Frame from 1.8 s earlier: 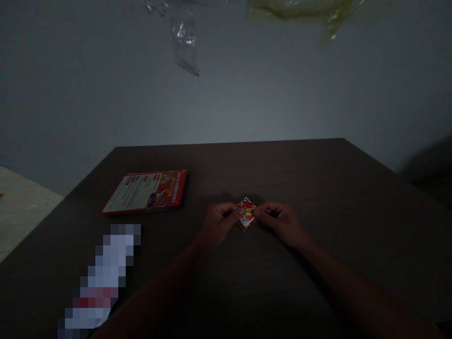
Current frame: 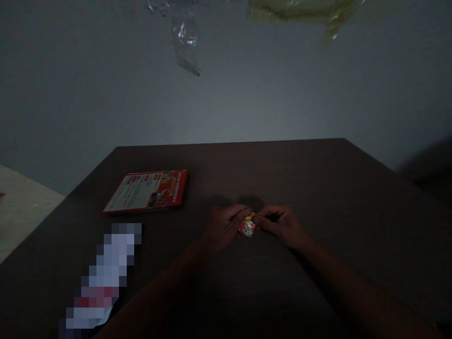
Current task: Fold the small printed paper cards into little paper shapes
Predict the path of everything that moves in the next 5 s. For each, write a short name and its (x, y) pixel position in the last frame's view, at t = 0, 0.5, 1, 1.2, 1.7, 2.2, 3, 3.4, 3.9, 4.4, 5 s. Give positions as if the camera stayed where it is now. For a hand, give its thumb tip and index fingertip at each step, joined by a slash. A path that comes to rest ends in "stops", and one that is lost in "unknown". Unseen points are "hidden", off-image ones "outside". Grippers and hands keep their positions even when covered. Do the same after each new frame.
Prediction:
folded red and white printed paper: (246, 224) (247, 224) (250, 223) (252, 225) (254, 227) (254, 225) (250, 213) (251, 222) (247, 218) (246, 220) (248, 223)
right hand: (255, 220)/(256, 227) (254, 216)/(251, 217) (255, 213)/(253, 216) (256, 213)/(254, 217) (256, 213)/(254, 217) (256, 211)/(255, 215) (261, 209)/(254, 214) (256, 214)/(255, 219) (255, 217)/(258, 229) (255, 219)/(259, 231) (256, 218)/(262, 232)

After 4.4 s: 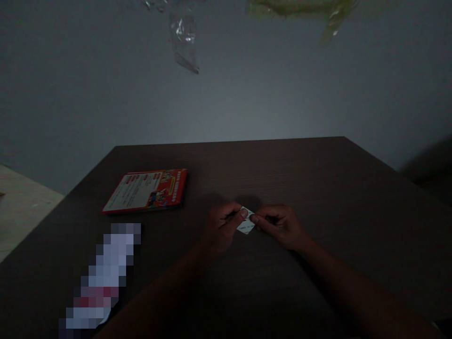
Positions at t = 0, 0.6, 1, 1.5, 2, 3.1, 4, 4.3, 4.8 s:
left hand: (246, 212)/(246, 221) (247, 212)/(248, 221) (244, 209)/(245, 207) (246, 208)/(245, 216) (240, 205)/(240, 216) (243, 207)/(242, 214) (248, 212)/(246, 221) (249, 214)/(246, 222) (246, 210)/(245, 220)

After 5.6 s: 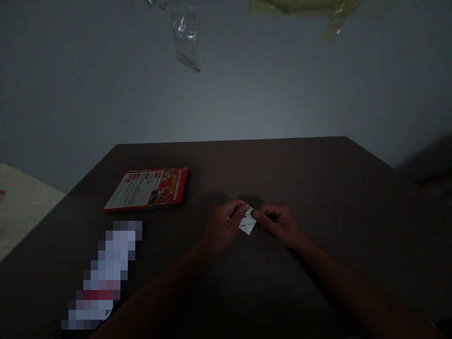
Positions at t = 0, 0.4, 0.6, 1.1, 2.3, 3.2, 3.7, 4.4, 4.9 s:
folded red and white printed paper: (247, 219) (247, 220) (247, 221) (248, 221) (251, 217) (251, 214) (251, 213) (250, 202) (250, 212)
left hand: (247, 207)/(247, 218) (248, 207)/(247, 217) (250, 208)/(247, 218) (250, 209)/(249, 218) (248, 207)/(245, 224) (249, 207)/(248, 221) (252, 213)/(248, 232) (251, 213)/(252, 216) (247, 210)/(248, 212)
right hand: (255, 214)/(264, 228) (255, 214)/(261, 228) (254, 216)/(266, 229) (252, 217)/(266, 230) (255, 211)/(261, 227) (256, 209)/(263, 225) (257, 208)/(262, 224) (258, 205)/(258, 216) (256, 208)/(254, 210)

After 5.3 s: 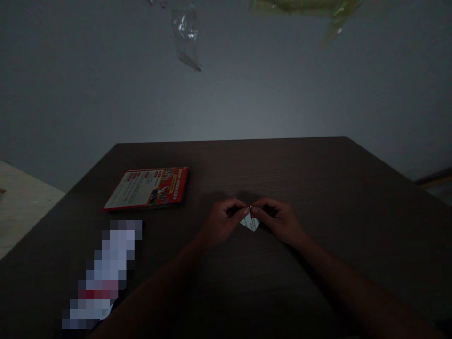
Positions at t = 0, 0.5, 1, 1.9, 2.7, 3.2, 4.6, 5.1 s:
folded red and white printed paper: (251, 218) (251, 218) (251, 218) (249, 207) (246, 198) (245, 201) (247, 206) (247, 210)
left hand: (249, 211)/(250, 213) (249, 209)/(249, 215) (247, 207)/(247, 212) (233, 196)/(234, 199) (222, 191)/(224, 195) (224, 195)/(224, 201) (242, 214)/(246, 205) (246, 216)/(248, 210)
right hand: (253, 211)/(253, 214) (254, 209)/(253, 213) (256, 208)/(254, 213) (265, 199)/(263, 201) (270, 195)/(269, 196) (267, 195)/(268, 202) (261, 212)/(253, 207) (255, 214)/(250, 211)

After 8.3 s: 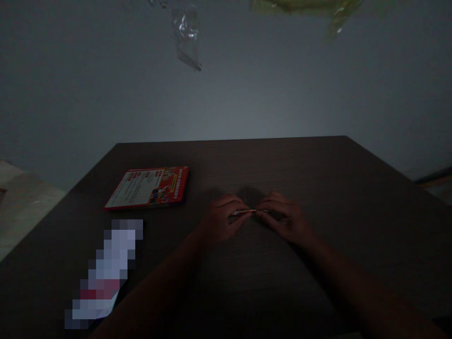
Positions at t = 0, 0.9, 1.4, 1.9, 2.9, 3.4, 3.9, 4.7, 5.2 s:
left hand: (250, 216)/(250, 212) (249, 217)/(251, 214) (250, 217)/(251, 215) (249, 216)/(251, 214) (245, 210)/(245, 210) (244, 206)/(242, 207) (245, 208)/(243, 212) (249, 213)/(244, 212) (251, 216)/(244, 214)
right hand: (260, 215)/(256, 213) (258, 216)/(254, 214) (257, 216)/(254, 215) (258, 216)/(255, 215) (261, 211)/(257, 210) (264, 207)/(260, 207) (260, 210)/(259, 206) (257, 215)/(257, 201) (258, 216)/(258, 206)

